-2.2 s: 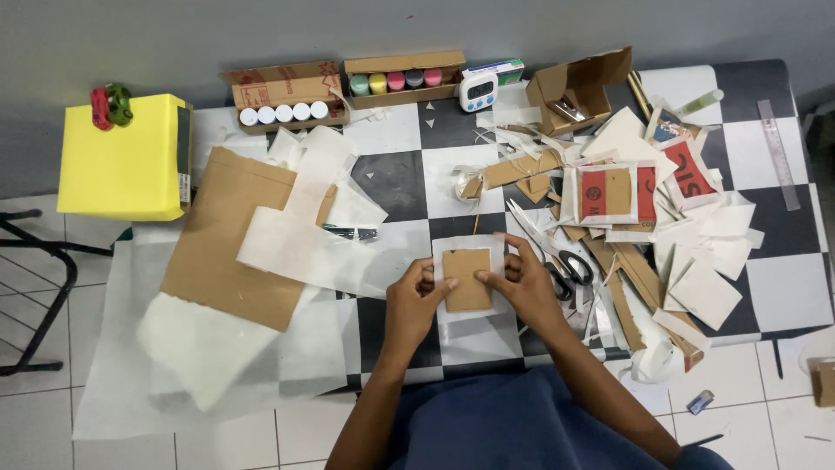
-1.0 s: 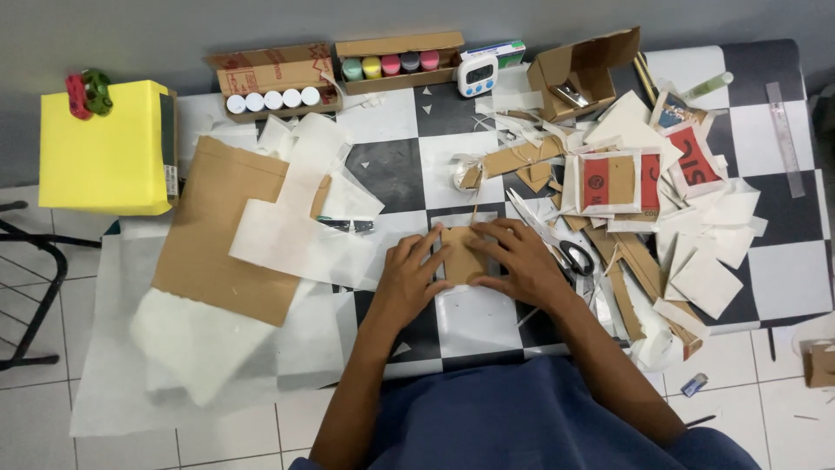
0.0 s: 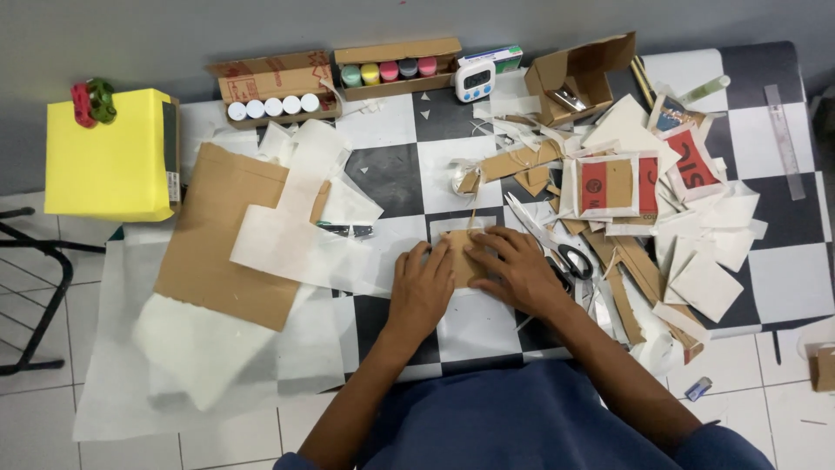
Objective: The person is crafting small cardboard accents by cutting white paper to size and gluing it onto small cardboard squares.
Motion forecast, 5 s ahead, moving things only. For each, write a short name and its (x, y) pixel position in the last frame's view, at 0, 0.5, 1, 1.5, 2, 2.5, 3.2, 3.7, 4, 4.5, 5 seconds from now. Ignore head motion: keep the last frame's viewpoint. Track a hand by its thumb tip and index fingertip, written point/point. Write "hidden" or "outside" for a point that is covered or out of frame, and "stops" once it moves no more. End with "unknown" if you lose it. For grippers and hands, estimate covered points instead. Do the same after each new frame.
small brown cardboard square: (466, 258) (464, 257) (465, 257) (470, 282) (468, 278) (466, 269) stops
small translucent white paper piece: (466, 256) (467, 256) (467, 257) (472, 279) (469, 279) (467, 272) (468, 270) stops
left hand: (452, 271)/(453, 252) (454, 269)/(459, 259) (453, 259)/(455, 248) (460, 284)/(461, 276) (455, 266)/(459, 235) (452, 256)/(455, 244) (455, 255)/(457, 243) (459, 274)/(454, 253) (463, 284)/(456, 260) (461, 283)/(457, 258) (459, 278)/(455, 260)
right hand: (469, 283)/(467, 255) (473, 273)/(470, 255) (482, 239)/(479, 227) (483, 258)/(477, 234) (480, 256)/(481, 245) (475, 243)/(478, 243) (484, 250)/(475, 245) (470, 292)/(471, 257) (473, 293)/(470, 257) (472, 290)/(470, 257) (495, 267)/(487, 244)

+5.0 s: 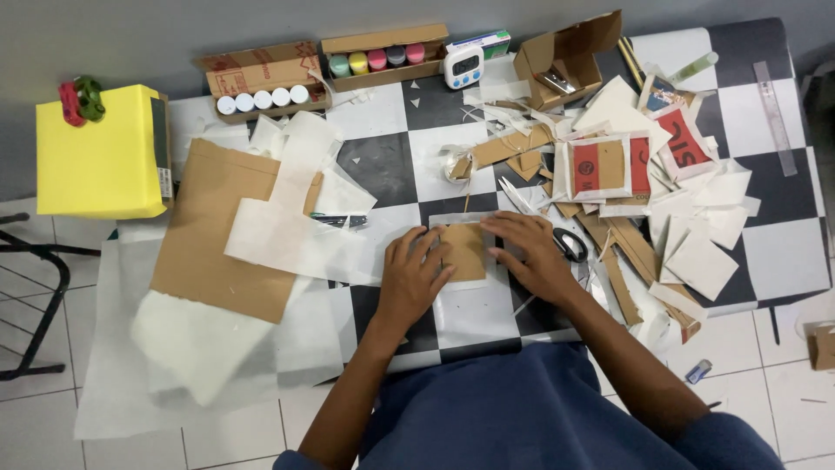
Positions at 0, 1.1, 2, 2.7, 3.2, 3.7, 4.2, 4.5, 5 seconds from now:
left hand: (454, 264)/(449, 247) (463, 185)/(448, 140) (458, 186)/(447, 146) stops
right hand: (489, 251)/(480, 229) (463, 166)/(458, 159) (469, 160)/(458, 148) (464, 152)/(462, 159) (463, 165)/(465, 159) stops

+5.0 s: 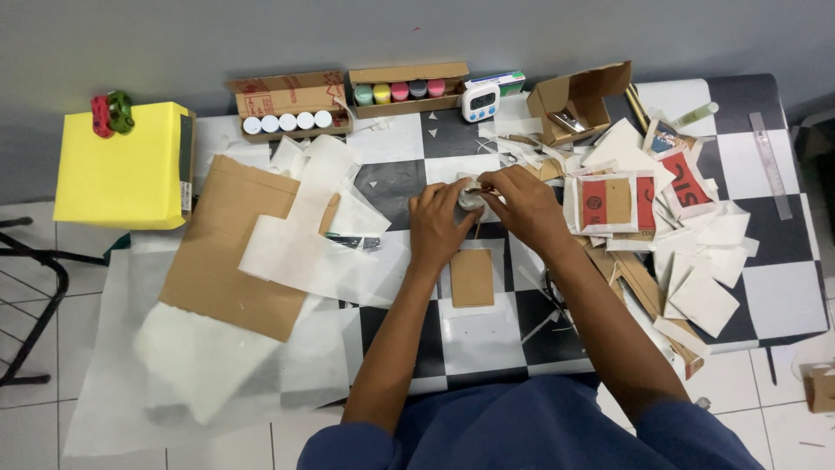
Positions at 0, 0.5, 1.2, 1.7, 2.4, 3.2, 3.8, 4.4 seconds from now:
small cardboard strip glue spreader: (479, 189) (475, 190) (476, 187) (478, 188) (476, 186) (483, 246) (463, 257) (478, 259)
left hand: (476, 213)/(469, 177) (478, 213)/(467, 176) (478, 211)/(477, 178) (474, 211)/(475, 183) (475, 214)/(466, 174) (466, 273)/(468, 264) (466, 301)/(470, 295) (464, 302)/(470, 289)
right hand: (484, 190)/(482, 185) (484, 188)/(475, 189) (480, 186)/(478, 181) (482, 187)/(484, 188) (485, 183)/(478, 185) (494, 249)/(490, 250) (469, 261)/(469, 265) (482, 266)/(481, 268)

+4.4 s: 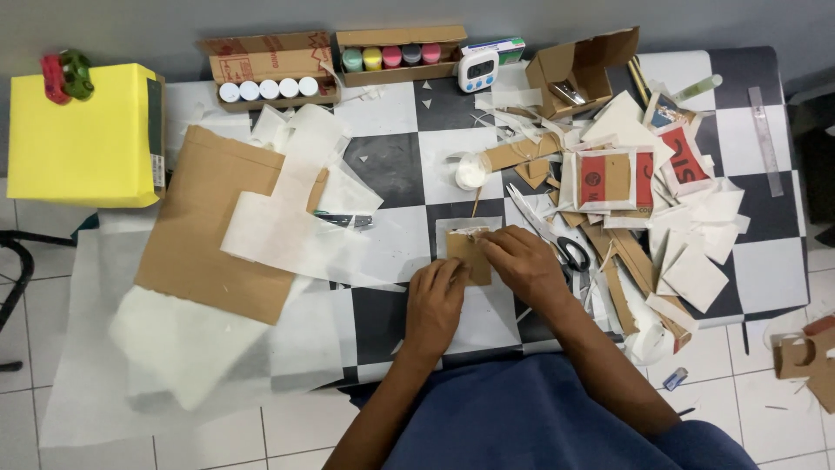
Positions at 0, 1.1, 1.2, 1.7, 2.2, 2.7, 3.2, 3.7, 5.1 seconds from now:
small cardboard strip glue spreader: (478, 236) (476, 238) (465, 239) (485, 236) (454, 237) (468, 233) (488, 187) (473, 168) (483, 286)
left hand: (462, 281)/(468, 268) (461, 282)/(469, 268) (461, 281)/(470, 266) (461, 282)/(469, 268) (460, 282)/(467, 276) (462, 278)/(469, 266) (461, 276)/(469, 268) (459, 278)/(471, 265) (452, 257)/(467, 257)
right hand: (482, 244)/(481, 247) (483, 245)/(480, 250) (471, 246)/(468, 249) (494, 245)/(490, 246) (456, 246)/(453, 247) (476, 242)/(475, 244) (497, 190)/(492, 193) (481, 164)/(480, 167) (494, 294)/(488, 294)

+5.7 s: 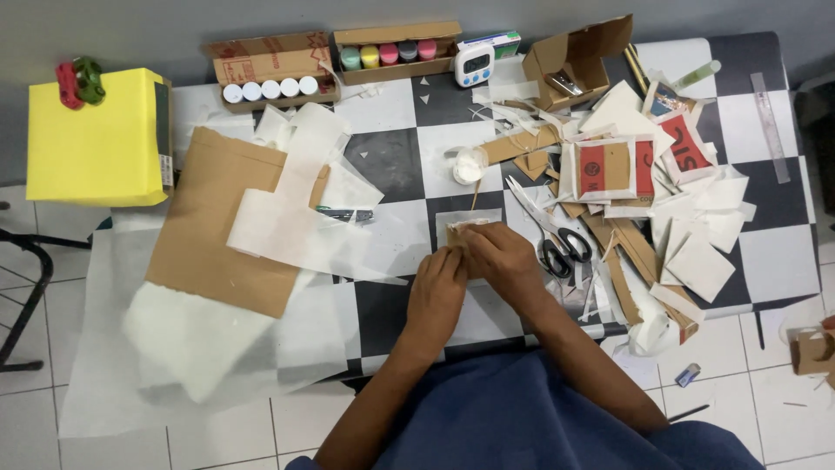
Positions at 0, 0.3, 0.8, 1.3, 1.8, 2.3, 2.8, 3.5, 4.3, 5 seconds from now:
small cardboard strip glue spreader: (455, 230) (456, 230) (457, 231) (458, 231) (483, 226) (484, 228) (497, 207) (469, 161) (498, 161) (462, 279)
left hand: (458, 270)/(466, 263) (457, 273)/(464, 266) (457, 275)/(462, 267) (458, 271)/(463, 262) (457, 276)/(464, 259) (458, 274)/(465, 255) (457, 259)/(463, 252) (473, 189)/(446, 142) (480, 189)/(460, 138) (463, 256)/(450, 173)
right hand: (461, 236)/(460, 236) (457, 237)/(454, 240) (450, 239)/(446, 243) (464, 236)/(461, 242) (493, 233)/(486, 234) (494, 233)/(487, 234) (511, 213)/(505, 212) (477, 155)/(470, 157) (510, 161)/(510, 153) (473, 287)/(466, 286)

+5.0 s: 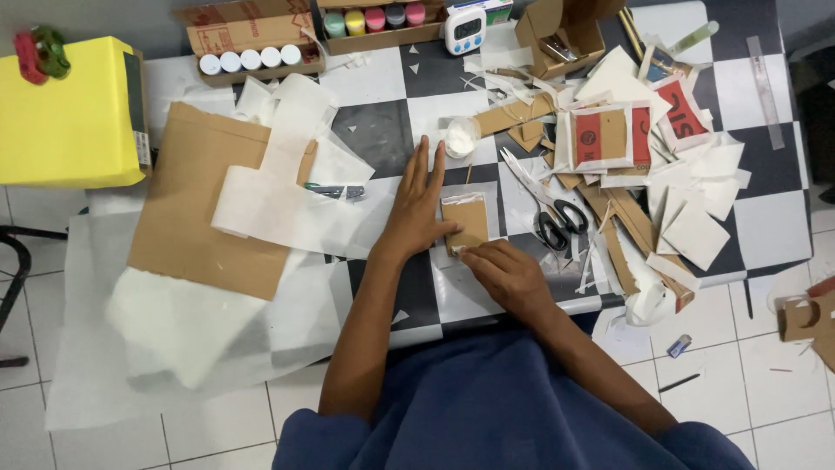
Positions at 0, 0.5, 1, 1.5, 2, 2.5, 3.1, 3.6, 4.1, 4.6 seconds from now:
small cardboard strip glue spreader: (458, 251) (450, 254) (461, 251) (479, 248) (474, 247) (481, 241) (490, 238) (493, 239) (459, 245) (486, 242)
right hand: (470, 259)/(462, 258) (455, 266)/(448, 264) (468, 264)/(460, 262) (487, 263)/(480, 260) (483, 258)/(476, 258) (493, 250)/(483, 251) (500, 249)/(490, 249) (507, 254)/(496, 251) (468, 256)/(462, 257) (496, 254)/(489, 254)

